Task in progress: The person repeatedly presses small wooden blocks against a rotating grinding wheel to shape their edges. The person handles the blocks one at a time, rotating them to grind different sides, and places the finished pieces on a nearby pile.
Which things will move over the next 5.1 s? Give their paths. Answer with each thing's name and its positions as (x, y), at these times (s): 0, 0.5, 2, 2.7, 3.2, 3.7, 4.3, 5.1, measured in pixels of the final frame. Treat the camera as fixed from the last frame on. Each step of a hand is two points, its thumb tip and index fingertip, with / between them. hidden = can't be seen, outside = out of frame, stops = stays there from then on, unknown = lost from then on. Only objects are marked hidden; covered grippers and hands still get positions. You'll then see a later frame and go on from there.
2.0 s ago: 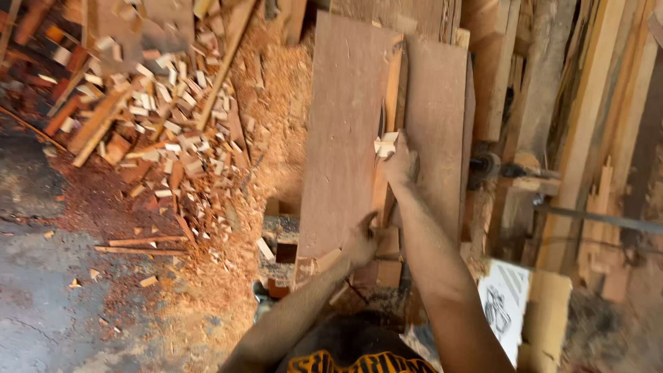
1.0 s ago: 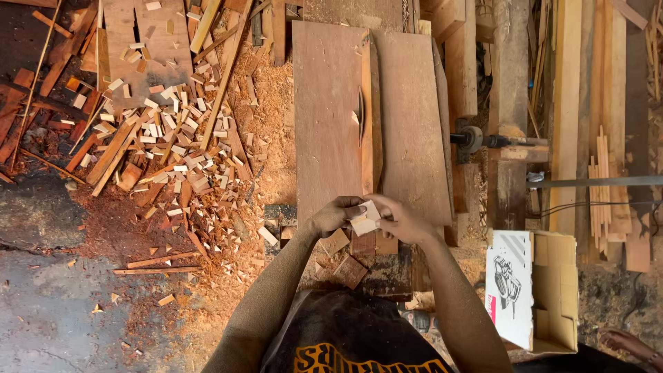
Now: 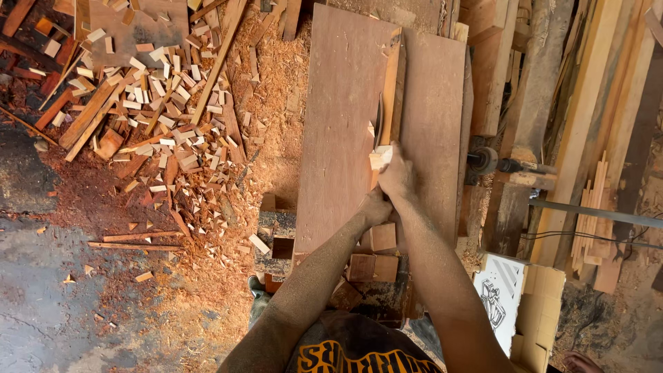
pale wooden block with pyramid top: (380, 159) (376, 166) (337, 111) (344, 160) (367, 269) (521, 308) hidden hidden
left hand: (397, 199)/(386, 179) (370, 246)/(375, 239) (329, 113)/(329, 116) (334, 164)/(336, 165) (358, 258)/(356, 256) (333, 245)/(338, 236) (322, 238)/(314, 235) (318, 276)/(335, 250)
right hand: (385, 165)/(395, 140) (377, 177)/(389, 148) (405, 248)/(408, 232) (397, 260)/(399, 244) (375, 276)/(378, 253) (530, 323)/(521, 311) (426, 309)/(432, 299) (360, 299)/(367, 281)

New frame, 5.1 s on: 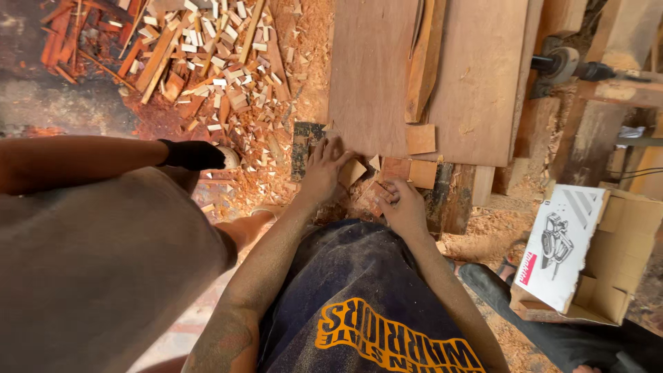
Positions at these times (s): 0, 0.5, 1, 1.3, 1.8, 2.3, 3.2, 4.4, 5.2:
light tan square wooden block: (351, 172) (385, 161) (406, 134) (407, 107) (409, 122) (404, 133) (422, 79) (413, 110) (410, 154)
left hand: (336, 178)/(354, 147) (373, 173)/(371, 130) (381, 138)/(387, 133) (394, 133)/(391, 110) (396, 104)/(400, 100) (392, 117)/(399, 110) (409, 114)/(402, 83) (343, 143)/(344, 133) (388, 163)/(391, 147)
right hand: (378, 199)/(387, 182) (388, 166)/(396, 142) (402, 141)/(423, 108) (404, 108)/(418, 72) (419, 118)/(396, 122) (401, 131)/(405, 94) (418, 82)/(430, 44) (413, 118)/(420, 89) (395, 169)/(421, 139)

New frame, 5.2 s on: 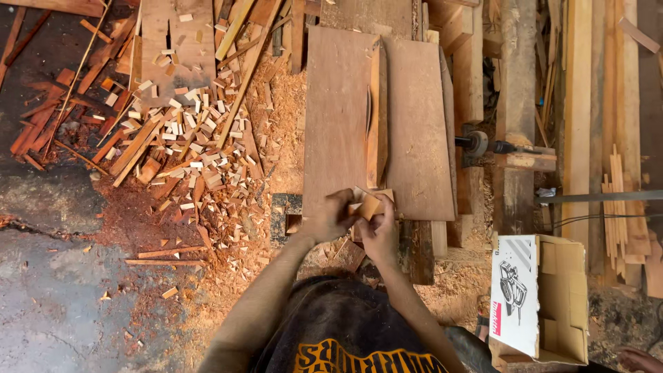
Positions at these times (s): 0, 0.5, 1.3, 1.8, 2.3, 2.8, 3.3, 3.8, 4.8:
light tan square wooden block: (370, 205) (386, 195) (364, 188) (364, 160) (366, 127) (366, 112) (362, 193) (371, 206) (365, 175)
left hand: (354, 213)/(355, 200) (277, 173)/(267, 170) (354, 189)/(348, 178) (356, 198)/(352, 171) (365, 160)/(352, 135) (319, 190)/(316, 181) (358, 194)/(356, 189) (361, 208)/(356, 203) (358, 194)/(357, 180)
right hand: (360, 218)/(378, 192) (379, 207)/(405, 192) (364, 203)/(369, 171) (369, 173)/(376, 145) (373, 134)/(379, 109) (372, 117)/(377, 95) (362, 208)/(374, 180) (376, 205)/(376, 202) (371, 188)/(376, 160)

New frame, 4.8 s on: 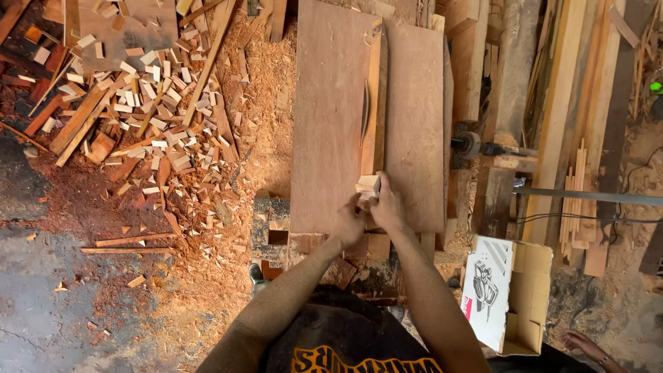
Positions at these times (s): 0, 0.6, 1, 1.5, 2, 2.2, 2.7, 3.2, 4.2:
light tan square wooden block: (368, 186) (370, 142) (368, 117) (367, 208) (372, 224) (395, 228) (368, 230) (373, 213) (372, 136)
left hand: (360, 208)/(358, 190) (373, 176)/(367, 148) (362, 221)/(359, 202) (358, 207)/(350, 200) (365, 231)/(364, 227) (334, 244)/(339, 236) (357, 225)/(363, 225) (346, 214)/(350, 202) (365, 216)/(365, 201)
right hand: (374, 201)/(380, 171) (375, 153)/(384, 126) (371, 128)/(380, 103) (373, 223)/(386, 195) (369, 236)/(386, 217) (393, 232)/(417, 213) (379, 245)/(396, 223) (378, 227)/(381, 197) (372, 143)/(382, 117)

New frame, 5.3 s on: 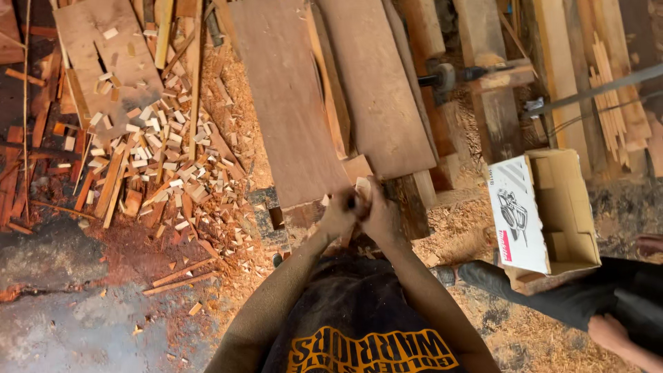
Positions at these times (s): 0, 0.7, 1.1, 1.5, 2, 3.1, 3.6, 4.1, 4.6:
reddish square wooden block: hidden (347, 200) (326, 196) (325, 182) (334, 154) (320, 96) (325, 111) (353, 188) (351, 199)
left hand: (364, 207)/(361, 205) (349, 219)/(340, 184) (320, 191)/(335, 190) (319, 188)/(316, 184) (336, 185)/(328, 167) (313, 185)/(301, 170) (305, 196)/(301, 190) (349, 199)/(336, 184) (343, 207)/(335, 200)
right hand: (364, 210)/(372, 176) (489, 212)/(494, 208) (356, 220)/(362, 193) (333, 198)/(339, 162) (339, 164)/(344, 133) (325, 106)/(330, 77) (330, 119)/(332, 90) (360, 198)/(372, 175) (355, 209)/(359, 196)

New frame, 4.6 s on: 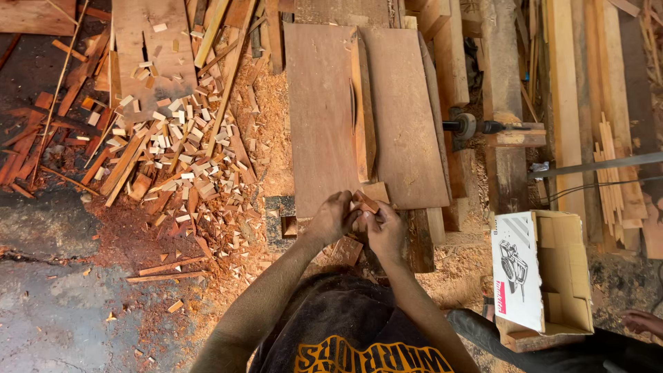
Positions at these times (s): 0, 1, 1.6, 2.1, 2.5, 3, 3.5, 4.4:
reddish square wooden block: (366, 203) (384, 198) (365, 194) (367, 173) (366, 157) (360, 128) (363, 116) (363, 188)
left hand: (358, 209)/(351, 201) (359, 201)/(363, 192) (358, 188)/(360, 183) (358, 192)/(353, 181) (366, 193)/(355, 167) (355, 158)/(338, 140) (283, 184)/(283, 186) (354, 194)/(346, 184)
right hand: (368, 212)/(374, 202) (404, 195)/(400, 194) (365, 210)/(381, 179) (374, 185)/(376, 156) (375, 169)/(376, 142) (369, 136)/(372, 109) (373, 124)/(374, 99) (368, 204)/(376, 175)

